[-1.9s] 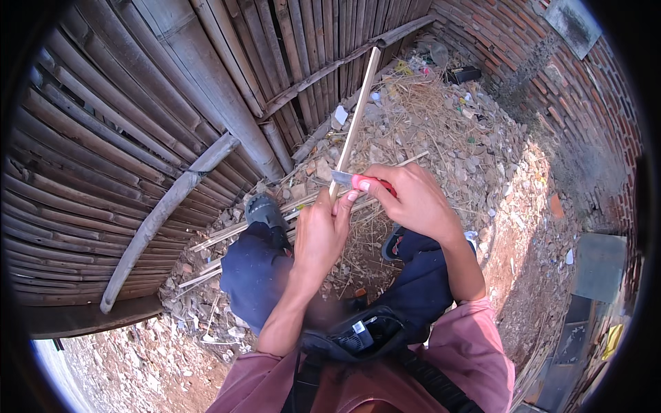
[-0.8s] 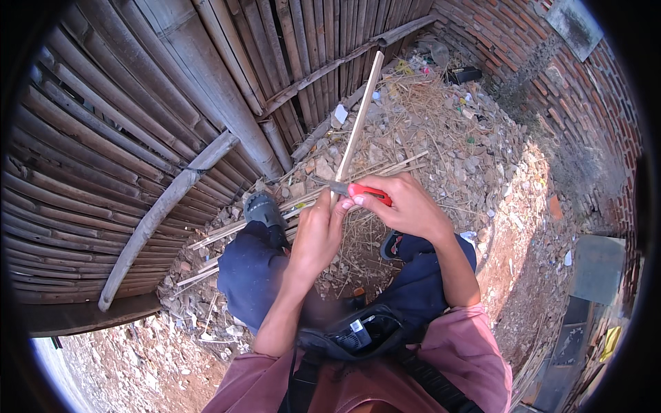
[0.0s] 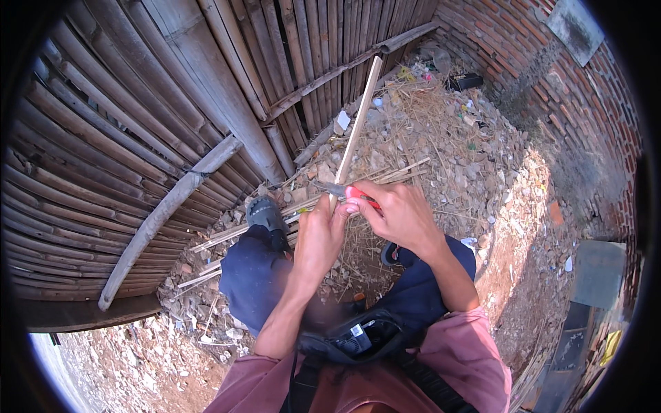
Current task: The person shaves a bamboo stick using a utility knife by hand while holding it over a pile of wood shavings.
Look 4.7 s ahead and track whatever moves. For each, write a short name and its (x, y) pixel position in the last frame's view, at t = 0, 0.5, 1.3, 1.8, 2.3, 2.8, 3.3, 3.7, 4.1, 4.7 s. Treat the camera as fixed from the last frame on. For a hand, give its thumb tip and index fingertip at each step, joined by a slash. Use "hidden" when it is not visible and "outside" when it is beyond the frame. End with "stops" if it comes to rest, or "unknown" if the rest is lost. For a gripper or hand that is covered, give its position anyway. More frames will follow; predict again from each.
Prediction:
pale bamboo stick: (341, 176) (342, 178) (341, 180) (338, 181) (330, 184) (340, 179) (341, 177) (337, 181) (342, 186) (343, 189)
red utility knife: (360, 196) (361, 195) (359, 196) (355, 195) (366, 180) (359, 192) (371, 178) (387, 188) (366, 180) (362, 206)
left hand: (350, 203)/(336, 208) (353, 201)/(339, 207) (350, 203)/(339, 207) (344, 202)/(332, 210) (348, 199)/(332, 211) (351, 202)/(341, 207) (332, 200)/(343, 205) (332, 201)/(341, 206) (337, 205)/(340, 204) (356, 218)/(348, 206)
right hand: (359, 202)/(360, 190) (359, 202)/(361, 192) (359, 201)/(363, 190) (354, 202)/(356, 181) (359, 185)/(366, 175) (352, 198)/(361, 188) (360, 181)/(365, 171) (379, 164)/(366, 195) (365, 184)/(363, 182) (357, 216)/(357, 202)

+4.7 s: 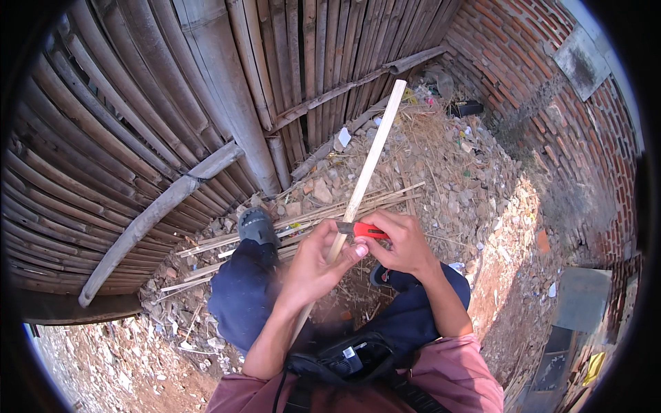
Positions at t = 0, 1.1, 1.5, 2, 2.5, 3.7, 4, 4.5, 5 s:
red utility knife: (368, 231) (361, 234) (362, 229) (366, 225) (364, 228) (381, 210) (386, 214) (367, 228) (363, 231)
left hand: (361, 244)/(354, 230) (360, 244)/(344, 232) (356, 238)/(341, 229) (356, 236)/(347, 230) (354, 238)/(348, 227) (343, 225)/(347, 227) (349, 232)/(347, 230) (358, 239)/(347, 226) (364, 246)/(345, 228)
right hand: (361, 241)/(363, 227) (358, 242)/(355, 224) (356, 237)/(356, 218) (357, 231)/(359, 212) (357, 236)/(356, 218) (373, 215)/(377, 202) (374, 220)/(381, 206) (360, 235)/(361, 218) (360, 239)/(359, 220)

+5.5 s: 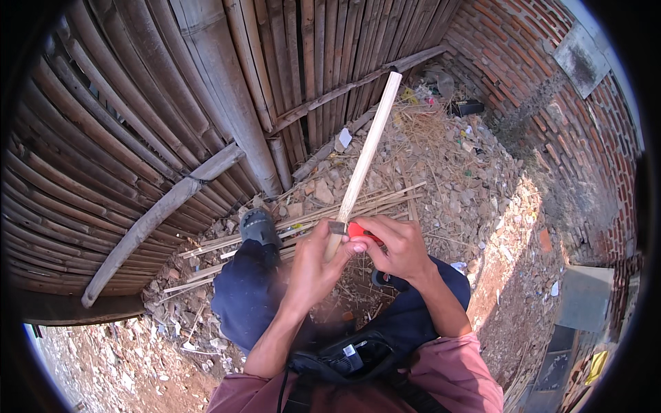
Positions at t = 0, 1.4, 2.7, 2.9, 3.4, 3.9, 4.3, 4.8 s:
pale bamboo stick: (345, 211) (344, 208) (341, 205) (340, 205) (341, 203) (341, 205) (348, 207) (327, 213)
red utility knife: (359, 232) (361, 227) (361, 226) (359, 224) (362, 222) (367, 215) (390, 199) (430, 180)
left hand: (360, 243)/(344, 234) (361, 236)/(345, 236) (352, 234)/(341, 232) (350, 231)/(339, 232) (353, 228)/(345, 227) (352, 224)/(344, 230) (346, 224)/(348, 236) (329, 230)/(328, 236)
right hand: (359, 239)/(356, 220) (359, 235)/(356, 216) (359, 232)/(358, 216) (358, 229)/(358, 211) (359, 228)/(358, 211) (363, 219)/(365, 203) (389, 202)/(387, 194) (424, 185)/(432, 169)

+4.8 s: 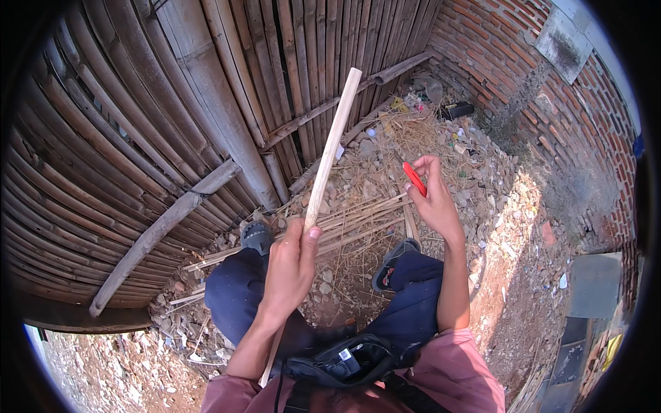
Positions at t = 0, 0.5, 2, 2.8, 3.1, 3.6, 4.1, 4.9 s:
pale bamboo stick: (312, 213) (319, 241) (331, 214) (325, 222) (325, 223) (326, 223) (323, 224) (319, 224)
red utility knife: (413, 178) (378, 226) (351, 229) (347, 241) (347, 241) (348, 242) (345, 244) (337, 241)
left hand: (314, 227)/(315, 234) (320, 258)/(321, 264) (337, 238)/(333, 228) (339, 243)/(311, 213) (333, 243)/(315, 219) (338, 250)/(317, 229) (332, 250)/(318, 237) (331, 244)/(329, 241)
right hand: (407, 183)/(414, 168) (377, 223)/(373, 217) (342, 237)/(351, 220) (338, 249)/(347, 234) (336, 249)/(346, 235) (337, 251)/(347, 236) (337, 251)/(343, 240) (336, 249)/(338, 237)

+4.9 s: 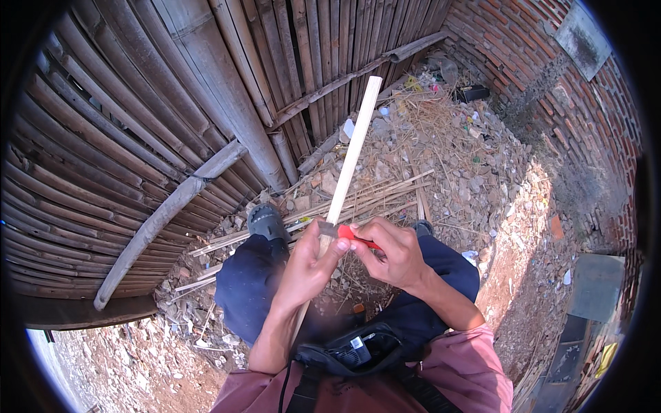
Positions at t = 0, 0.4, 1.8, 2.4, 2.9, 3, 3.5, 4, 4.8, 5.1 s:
pale bamboo stick: (334, 215) (335, 208) (337, 218) (334, 215) (334, 214) (334, 214) (334, 210) (330, 223) (313, 218) (322, 219)
red utility knife: (353, 235) (358, 224) (353, 236) (356, 233) (353, 232) (354, 231) (354, 225) (376, 183) (425, 140) (385, 166)
left hand: (347, 238)/(343, 234) (350, 231)/(347, 236) (356, 250)/(350, 253) (356, 244)/(346, 237) (354, 240)/(338, 240) (353, 240)/(339, 240) (354, 233)/(335, 249) (343, 240)/(333, 248) (313, 233)/(319, 252) (314, 225)/(326, 253)
right hand: (351, 244)/(355, 231) (361, 229)/(364, 217) (347, 245)/(353, 232) (350, 240)/(352, 227) (348, 240)/(352, 225) (349, 240)/(352, 223) (349, 232)/(354, 217) (356, 187)/(365, 176) (415, 141)/(417, 141) (375, 175)/(372, 166)

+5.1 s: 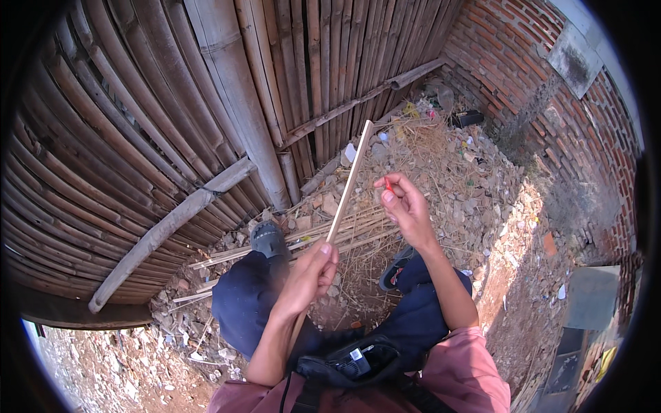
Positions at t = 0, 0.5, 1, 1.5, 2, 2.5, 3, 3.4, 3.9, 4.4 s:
pale bamboo stick: (333, 233) (348, 238) (340, 235) (335, 234) (333, 232) (331, 234) (332, 235) (329, 236) (330, 242) (323, 233)
red utility knife: (389, 187) (384, 202) (384, 208) (355, 248) (351, 244) (350, 238) (354, 233) (353, 229) (385, 167) (430, 132)
left hand: (325, 239)/(335, 265) (347, 251)/(353, 263) (338, 252)/(341, 260) (355, 259)/(342, 259) (344, 253)/(334, 251) (343, 246)/(334, 252) (344, 244)/(335, 248) (340, 249)/(328, 252) (341, 259)/(325, 263) (326, 248)/(325, 260)
right hand: (381, 194)/(378, 187) (366, 207)/(363, 202) (373, 216)/(372, 205) (349, 255)/(350, 242) (347, 251)/(345, 233) (347, 245)/(346, 224) (351, 241)/(348, 221) (350, 236)/(348, 217) (378, 166)/(379, 155) (426, 135)/(428, 132)

